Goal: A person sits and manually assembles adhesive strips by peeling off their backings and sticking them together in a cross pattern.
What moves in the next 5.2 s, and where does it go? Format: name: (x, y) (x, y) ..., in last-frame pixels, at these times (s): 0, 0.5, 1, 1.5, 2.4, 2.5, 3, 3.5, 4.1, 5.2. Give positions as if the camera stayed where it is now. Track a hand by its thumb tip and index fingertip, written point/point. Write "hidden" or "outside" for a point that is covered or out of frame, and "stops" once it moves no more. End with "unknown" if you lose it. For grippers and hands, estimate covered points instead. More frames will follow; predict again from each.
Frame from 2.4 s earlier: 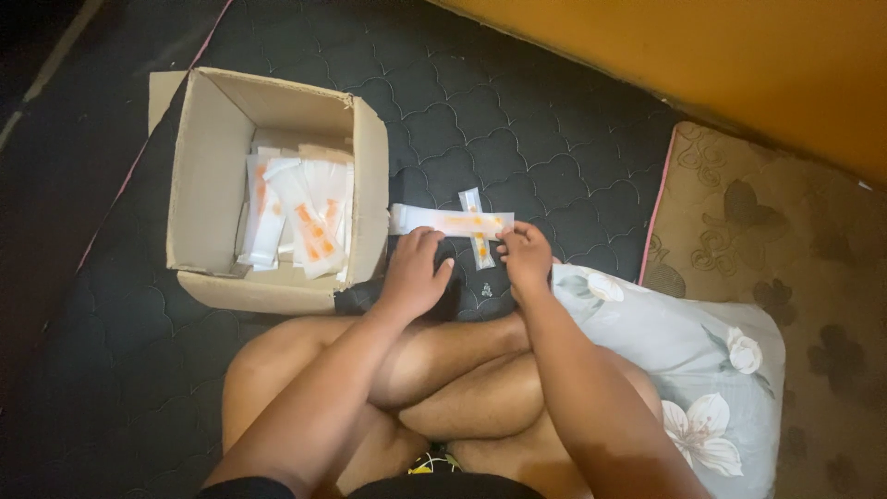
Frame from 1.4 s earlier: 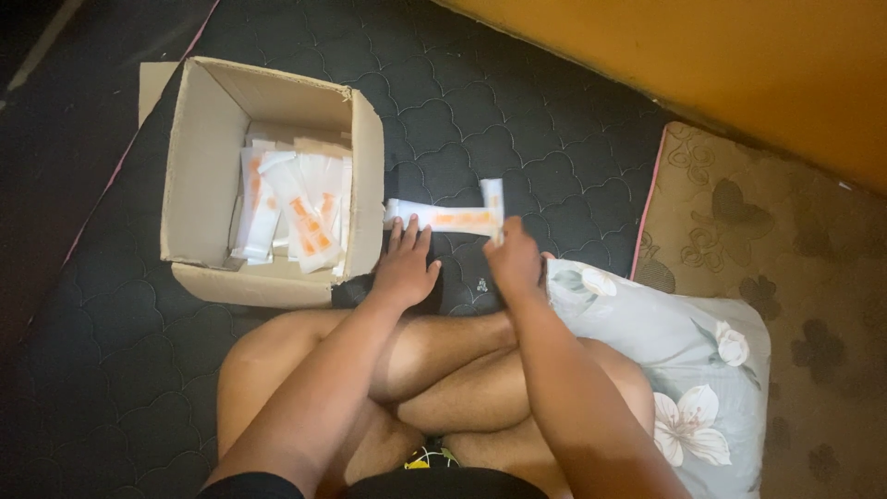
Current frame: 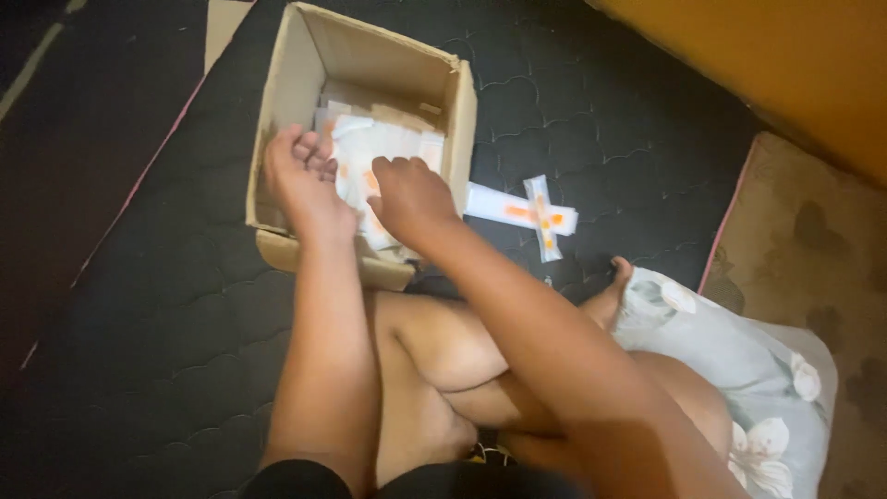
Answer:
long translucent strip with orange print and white end: hidden (373, 185) (443, 141) (569, 210) (544, 185) (542, 184) (540, 190) (553, 234) (517, 222) (582, 206)
left hand: (289, 133)/(295, 134) (300, 133)/(312, 127) (398, 143)/(438, 167) (559, 201)/(551, 194) (512, 182)/(517, 195) (510, 182)/(514, 191) (506, 176)/(506, 182) (547, 216)/(542, 235) (509, 179)/(511, 195) (544, 206)/(542, 215)
right hand: (376, 201)/(379, 178) (399, 203)/(397, 192) (485, 168)/(476, 172) (587, 232)/(575, 228) (605, 201)/(596, 198) (610, 199)/(600, 195) (606, 204)/(612, 189) (573, 214)/(571, 227) (516, 276)/(512, 277) (565, 210)/(558, 236)

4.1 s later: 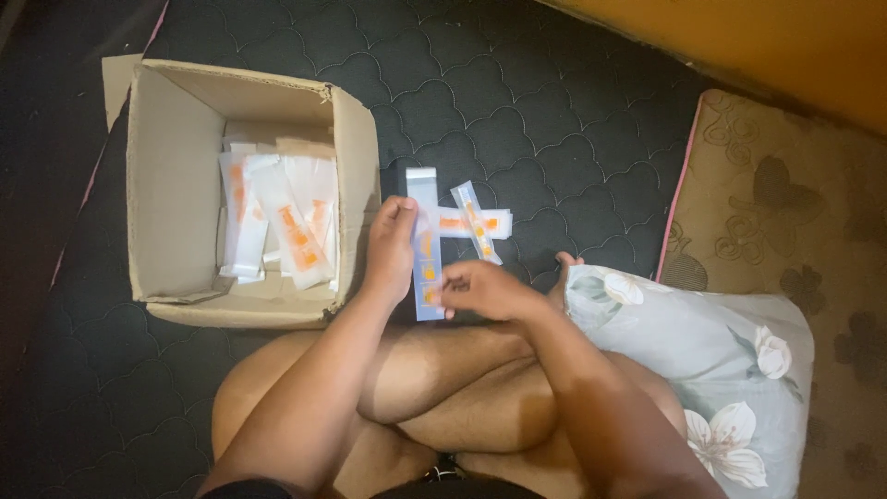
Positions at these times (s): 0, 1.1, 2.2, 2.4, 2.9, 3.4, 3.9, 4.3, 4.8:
long translucent strip with orange print and white end: (425, 244) (492, 216) (472, 185) (455, 218) (447, 261) (421, 278) (449, 249) (500, 218) (470, 198)
left hand: (407, 202)/(411, 219) (449, 224)/(449, 233) (392, 195)/(400, 201) (406, 205)/(413, 209) (437, 229)/(437, 238) (396, 203)/(401, 212) (406, 198)/(430, 207) (468, 234)/(467, 237) (408, 207)/(405, 216)
right hand: (434, 300)/(433, 301) (477, 222)/(474, 250) (538, 197)/(531, 195) (518, 205)/(529, 182) (455, 248)/(457, 261) (419, 334)/(416, 333) (429, 289)/(424, 284) (466, 221)/(460, 230) (529, 201)/(517, 205)

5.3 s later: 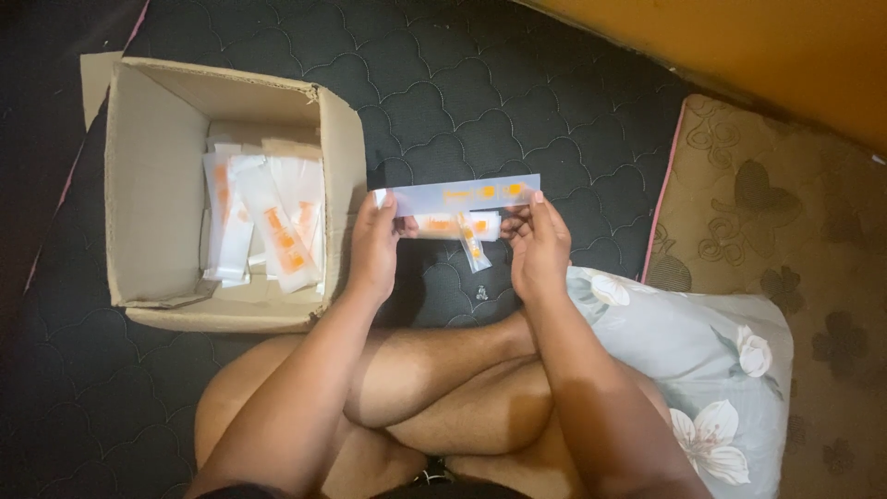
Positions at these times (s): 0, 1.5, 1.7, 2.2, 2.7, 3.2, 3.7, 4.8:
long translucent strip with orange print and white end: (459, 195) (493, 224) (475, 220) (427, 193) (428, 227) (451, 244) (410, 244) (472, 208)
left hand: (391, 196)/(404, 205) (447, 231)/(446, 242) (424, 223)/(427, 230) (369, 202)/(379, 214) (410, 222)/(404, 233) (446, 230)/(441, 243) (389, 194)/(391, 207) (422, 218)/(423, 231)
right hand: (536, 198)/(520, 193) (462, 225)/(458, 229) (470, 222)/(465, 222) (512, 204)/(506, 201) (485, 219)/(483, 205) (456, 231)/(456, 244) (424, 312)/(425, 308) (480, 220)/(476, 232)

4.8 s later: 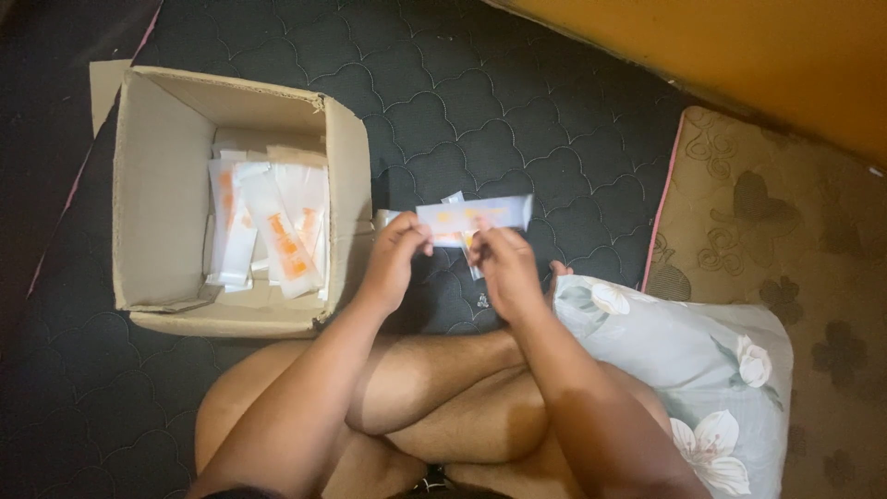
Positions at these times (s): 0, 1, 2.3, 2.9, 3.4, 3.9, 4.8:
long translucent strip with orange print and white end: (474, 216) (456, 204) (419, 281) (452, 243) (481, 221) (471, 208) (470, 199)
left hand: (424, 225)/(425, 239) (384, 207)/(394, 213) (391, 214)/(391, 222) (406, 211)/(423, 214) (449, 235)/(445, 243) (408, 223)/(408, 229) (402, 207)/(413, 209)
right hand: (482, 228)/(478, 240) (510, 213)/(520, 201) (426, 337)/(436, 338) (430, 279)/(431, 278) (473, 228)/(473, 240) (540, 207)/(531, 211) (542, 209)/(529, 206)

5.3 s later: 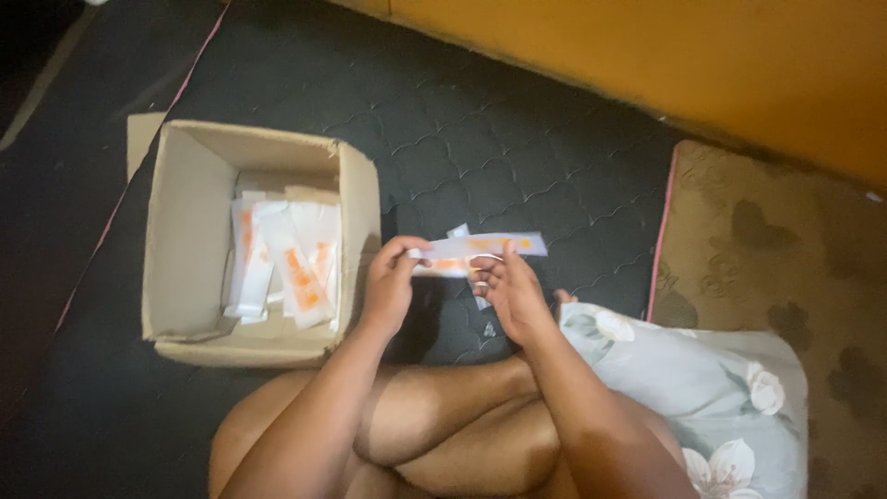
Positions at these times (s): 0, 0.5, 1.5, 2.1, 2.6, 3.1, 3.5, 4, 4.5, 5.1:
long translucent strip with orange print and white end: (477, 247) (504, 270) (455, 231) (458, 229) (459, 230) (456, 231) (446, 255) (463, 290) (422, 278) (422, 281)
left hand: (415, 248)/(429, 246) (459, 268)/(459, 273) (403, 236)/(409, 242) (403, 232)/(410, 233) (401, 233)/(408, 236) (400, 235)/(410, 236) (431, 250)/(437, 253) (454, 266)/(456, 278) (396, 237)/(399, 251) (400, 235)/(401, 252)
right hand: (511, 244)/(483, 254) (465, 265)/(469, 266) (519, 238)/(516, 235) (522, 238)/(519, 233) (522, 238)/(517, 232) (518, 240)/(520, 232) (481, 256)/(477, 245) (470, 261)/(466, 278) (438, 337)/(440, 337) (435, 355)/(433, 349)

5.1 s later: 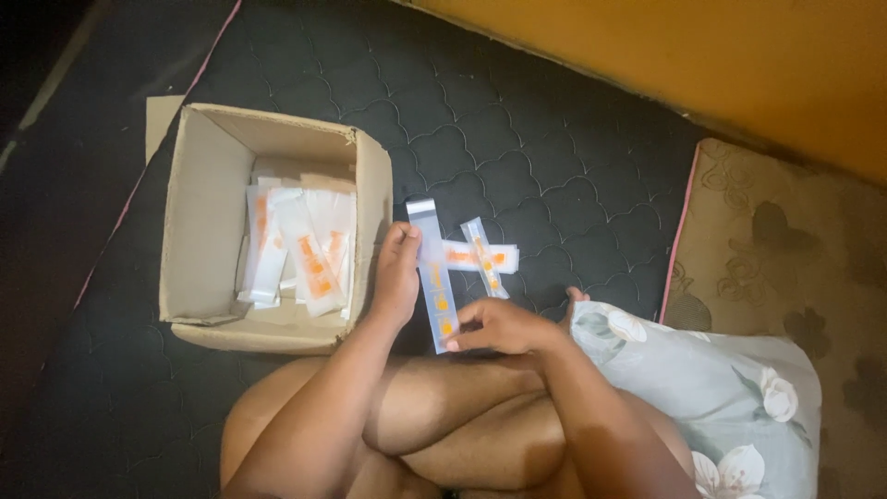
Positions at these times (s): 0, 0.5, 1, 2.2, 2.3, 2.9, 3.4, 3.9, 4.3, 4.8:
long translucent strip with orange print and white end: (434, 276) (436, 278) (493, 250) (491, 227) (490, 226) (481, 226) (461, 254) (470, 295) (444, 311) (438, 305)
left hand: (413, 228)/(414, 245) (414, 229)/(415, 245) (463, 250)/(474, 267) (416, 231)/(422, 233) (414, 231)/(420, 232) (404, 229)/(413, 229) (416, 235)/(424, 236) (460, 260)/(458, 277) (422, 239)/(424, 248) (415, 230)/(417, 244)
right hand: (445, 351)/(443, 344) (442, 354)/(437, 350) (486, 254)/(484, 282) (538, 236)/(530, 239) (538, 236)/(531, 240) (530, 237)/(526, 239) (514, 247)/(526, 230) (469, 262)/(462, 281) (438, 325)/(436, 328) (440, 356)/(440, 353)

